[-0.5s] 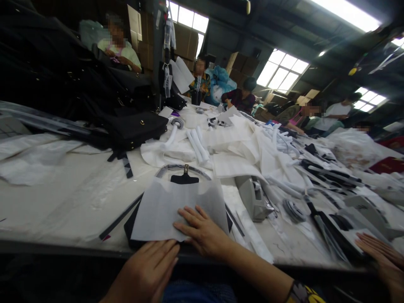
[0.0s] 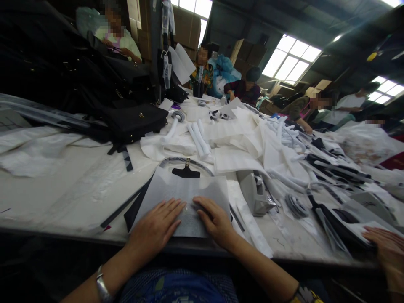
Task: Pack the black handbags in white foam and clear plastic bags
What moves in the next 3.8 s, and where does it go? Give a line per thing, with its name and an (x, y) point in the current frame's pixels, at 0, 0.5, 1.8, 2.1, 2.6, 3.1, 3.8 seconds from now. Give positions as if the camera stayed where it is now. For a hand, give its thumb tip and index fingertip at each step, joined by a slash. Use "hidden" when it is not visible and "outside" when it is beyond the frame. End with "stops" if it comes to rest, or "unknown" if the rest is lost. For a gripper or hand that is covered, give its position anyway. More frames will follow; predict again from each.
thin white foam sheet: (183, 202) (183, 203) (186, 188) (187, 182) (185, 193) (183, 191) (182, 215)
left hand: (177, 221)/(185, 204) (177, 223)/(183, 207) (166, 200)/(175, 190) (172, 190)/(173, 183) (174, 181)/(176, 189) unknown
right hand: (199, 213)/(191, 202) (196, 218)/(184, 215) (198, 195)/(196, 186) (203, 183)/(200, 183) (197, 194)/(197, 193) (199, 188)/(195, 186) (191, 198)/(181, 196)

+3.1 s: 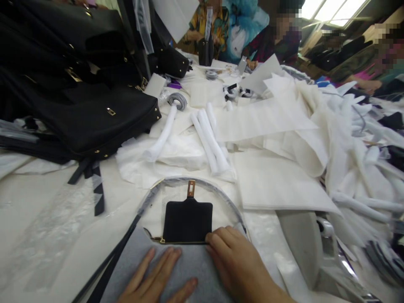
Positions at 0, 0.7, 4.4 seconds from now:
black handbag: (186, 257) (183, 282) (170, 297)
thin white foam sheet: (183, 271) outside outside
right hand: (212, 245)/(206, 242) outside unknown

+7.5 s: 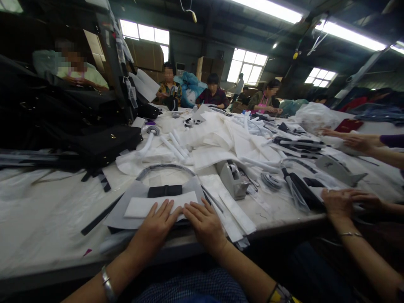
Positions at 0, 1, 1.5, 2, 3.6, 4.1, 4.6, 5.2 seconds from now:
black handbag: (163, 204) (154, 205) (154, 201) (150, 199) (160, 208) stops
thin white foam sheet: (161, 209) (141, 210) (139, 203) (131, 201) (157, 214) stops
folded white foam pad: (162, 205) (148, 205) (140, 199) (137, 196) (160, 211) (160, 209) stops
white foam tube: hidden hidden (181, 192) (175, 184) (118, 247) stops
clear plastic strip: (213, 202) (213, 202) (217, 198) (199, 201) (184, 180) (186, 179) (190, 216) (186, 212)
left hand: (167, 221)/(180, 209) (165, 225)/(172, 206) (156, 211)/(159, 193) (153, 206)/(152, 186) (167, 226)/(181, 212) (165, 225)/(182, 211) (168, 223)/(181, 208) (167, 228)/(182, 207)

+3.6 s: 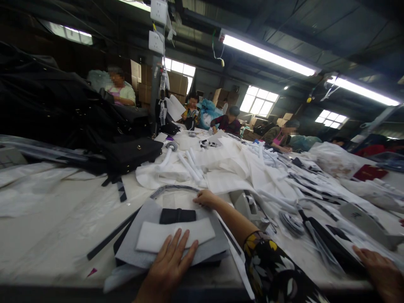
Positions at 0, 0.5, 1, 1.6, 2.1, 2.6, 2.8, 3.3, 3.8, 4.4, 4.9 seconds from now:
clear plastic strip: (197, 202) (203, 203) (207, 248) (201, 242) (202, 240) (199, 232) (201, 230) (205, 265) (201, 302) (208, 246) (203, 234)
left hand: (180, 255)/(197, 241) (179, 254)/(198, 241) (182, 251)/(197, 236) (179, 258)/(198, 236) (197, 255)/(205, 243) (201, 252)/(207, 242) (200, 254)/(208, 242) (200, 254)/(207, 242) (198, 253)/(207, 241) (197, 254)/(204, 247) (197, 252)/(203, 245)
right hand: (192, 190)/(192, 190) (208, 201)/(206, 198) (215, 281)/(205, 250) (213, 254)/(207, 247) (211, 260)/(205, 257) (191, 212)/(187, 208) (199, 215)/(197, 218) (219, 274)/(211, 261) outside (216, 256)/(203, 253) (201, 229)/(201, 228)

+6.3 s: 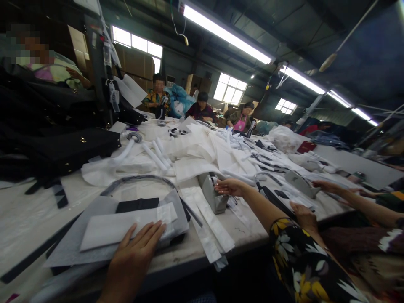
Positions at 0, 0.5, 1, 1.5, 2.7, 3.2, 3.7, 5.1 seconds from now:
thin white foam sheet: (117, 231) (114, 232) (112, 233) (113, 234) (120, 233) (121, 232) (121, 231) (112, 218)
folded white foam pad: (126, 227) (125, 227) (125, 228) (127, 226) (130, 228) (131, 229) (131, 225) (125, 214)
clear plastic strip: (166, 221) (167, 219) (166, 218) (166, 219) (167, 221) (168, 223) (167, 221) (161, 200)
piece of clear tape: hidden (226, 200) (225, 212) (165, 217) (166, 216) (167, 218) (164, 213) hidden
left hand: (149, 244)/(165, 226) (147, 246)/(164, 227) (148, 246)/(164, 226) (150, 241)/(166, 225) (153, 243)/(166, 229) (153, 244)/(166, 229) (154, 241)/(166, 228) (95, 256)/(108, 231)

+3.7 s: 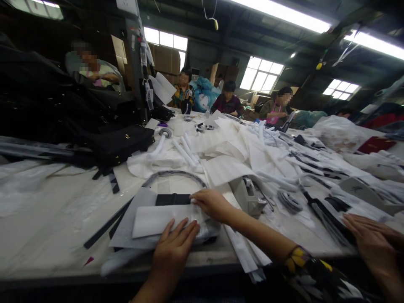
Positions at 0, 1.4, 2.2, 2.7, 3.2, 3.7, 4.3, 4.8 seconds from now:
black handbag: (167, 216) (159, 214) (159, 207) (170, 202) (181, 210) (172, 216) (184, 218) (193, 217)
thin white foam sheet: (161, 224) (154, 211) (151, 201) (161, 196) (179, 213) (165, 217) (177, 221) (190, 220)
folded white foam pad: (169, 220) (164, 208) (163, 194) (171, 188) (185, 207) (179, 217) (188, 222) (195, 220)
clear plastic strip: (199, 221) (194, 199) (189, 176) (194, 177) (209, 201) (212, 211) (216, 225) (222, 220)
clear plastic strip: (240, 248) (240, 248) (230, 217) (184, 235) (172, 205) (165, 183) (157, 190) (173, 234)
left hand: (189, 238)/(200, 228) (142, 242)/(151, 223) (140, 229)/(142, 212) (145, 228)/(147, 210) (164, 235)/(181, 223) (165, 240)/(185, 230) (173, 246)/(191, 235) (173, 255)/(180, 247)
right hand: (193, 204)/(189, 201) (170, 269)/(173, 256) (215, 213)/(210, 214) (174, 228)/(181, 203) (188, 231)/(179, 228) (169, 177)/(171, 175) (164, 174)/(164, 174) (184, 238)/(167, 237)

